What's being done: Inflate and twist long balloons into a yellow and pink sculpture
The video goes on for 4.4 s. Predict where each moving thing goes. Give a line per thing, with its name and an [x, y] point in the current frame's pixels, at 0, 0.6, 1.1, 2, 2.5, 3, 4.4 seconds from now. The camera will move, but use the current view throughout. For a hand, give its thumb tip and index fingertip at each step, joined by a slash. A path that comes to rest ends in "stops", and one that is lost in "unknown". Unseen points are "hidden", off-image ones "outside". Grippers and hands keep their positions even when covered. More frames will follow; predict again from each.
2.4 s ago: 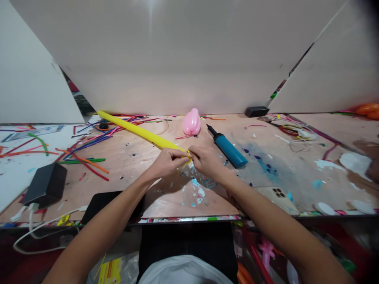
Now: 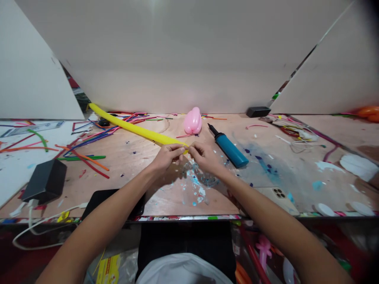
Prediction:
long yellow balloon: [139, 131] [137, 136] [135, 133] [136, 130] [139, 137] [142, 139] [142, 138]
left hand: [188, 150]/[188, 154] [192, 155]/[192, 160] [187, 146]/[192, 147] [186, 148]/[190, 151] [190, 153]/[196, 150] [187, 169]/[193, 144] [187, 176]/[195, 148]
right hand: [190, 149]/[192, 157] [192, 146]/[192, 153] [189, 151]/[187, 155] [184, 151]/[186, 148] [186, 151]/[182, 150] [187, 150]/[189, 156] [193, 150]/[196, 156]

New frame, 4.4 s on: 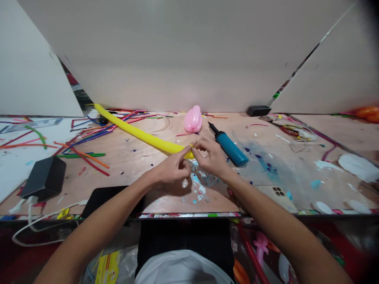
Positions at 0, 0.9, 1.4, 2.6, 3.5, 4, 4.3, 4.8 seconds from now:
long yellow balloon: [142, 136] [142, 136] [138, 148] [131, 152] [132, 147] [130, 148] [130, 151] [125, 158]
left hand: [187, 174]/[195, 146] [186, 153]/[187, 153] [184, 156]/[193, 157] [190, 157]/[193, 157] [189, 159]/[196, 162] [183, 149]/[186, 152] [173, 141]/[178, 142] [186, 151]/[188, 151]
right hand: [193, 148]/[197, 154] [194, 149]/[199, 154] [192, 153]/[198, 159] [196, 159]/[192, 160] [196, 160]/[190, 163] [190, 158]/[191, 159] [189, 160]/[191, 164] [190, 153]/[190, 156]

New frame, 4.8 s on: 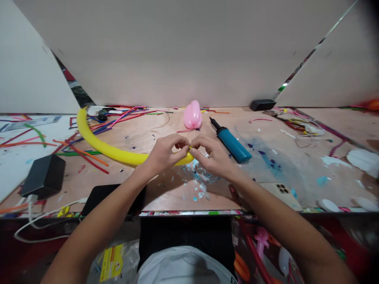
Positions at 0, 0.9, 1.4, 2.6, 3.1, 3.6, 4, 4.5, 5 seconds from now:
long yellow balloon: [123, 156] [124, 160] [121, 160] [133, 149] [136, 154] [124, 154] [128, 154] [132, 154] [136, 156]
left hand: [187, 148]/[189, 148] [178, 143]/[180, 147] [187, 150]/[187, 146] [182, 153]/[179, 139] [186, 154]/[183, 141] [184, 152]/[180, 144] [183, 154]/[180, 145] [183, 154]/[179, 148] [184, 157]/[175, 160]
right hand: [191, 151]/[191, 153] [191, 156]/[193, 161] [190, 149]/[190, 153] [197, 141]/[196, 139] [198, 138]/[196, 143] [196, 138]/[197, 143] [196, 141]/[198, 142] [197, 141]/[197, 142] [196, 151]/[193, 143]

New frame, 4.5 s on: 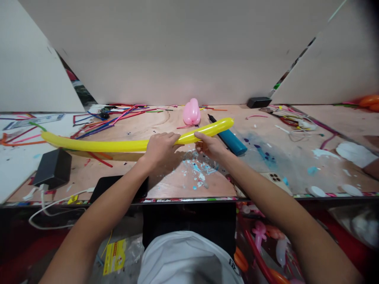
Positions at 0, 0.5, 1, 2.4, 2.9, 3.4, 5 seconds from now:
long yellow balloon: [135, 146] [138, 148] [136, 151] [140, 143] [139, 143] [140, 141] [203, 80]
left hand: [182, 146]/[179, 141] [184, 149]/[175, 153] [185, 147]/[179, 151] [184, 146]/[178, 135] [185, 146]/[179, 136] [185, 146]/[180, 137] [179, 128]/[190, 127]
right hand: [195, 133]/[195, 135] [194, 142]/[191, 135] [195, 143]/[196, 132] [199, 129]/[200, 130] [200, 131]/[201, 129] [197, 135]/[199, 130] [186, 144]/[183, 138]

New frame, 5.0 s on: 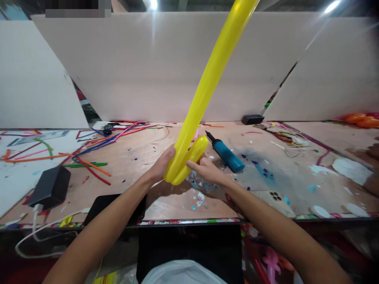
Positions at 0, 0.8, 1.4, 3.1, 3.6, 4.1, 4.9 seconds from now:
long yellow balloon: [198, 106] [238, 125] [219, 139] [202, 84] [204, 92] [202, 94] [195, 94]
left hand: [177, 148]/[188, 146] [175, 160]/[177, 136] [172, 159]/[173, 141] unknown

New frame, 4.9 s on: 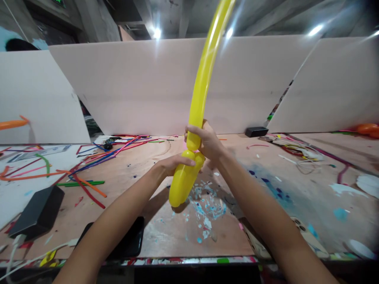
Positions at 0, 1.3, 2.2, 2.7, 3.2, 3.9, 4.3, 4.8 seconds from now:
long yellow balloon: [197, 110] [195, 111] [185, 116] [176, 155] [181, 157] [167, 25] [166, 108] [180, 117]
left hand: [195, 165]/[203, 166] [179, 134]/[193, 150] [179, 132]/[191, 140] [175, 144]/[182, 158] [184, 165]/[190, 152] [208, 66]/[176, 9] [186, 104]/[179, 98] [186, 132]/[185, 125]
right hand: [187, 125]/[194, 123] [192, 122]/[191, 120] [183, 140]/[182, 142] [182, 149]/[169, 148] [191, 156]/[188, 154] [188, 41]/[182, 58] [180, 122]/[177, 124] [186, 127]/[188, 130]

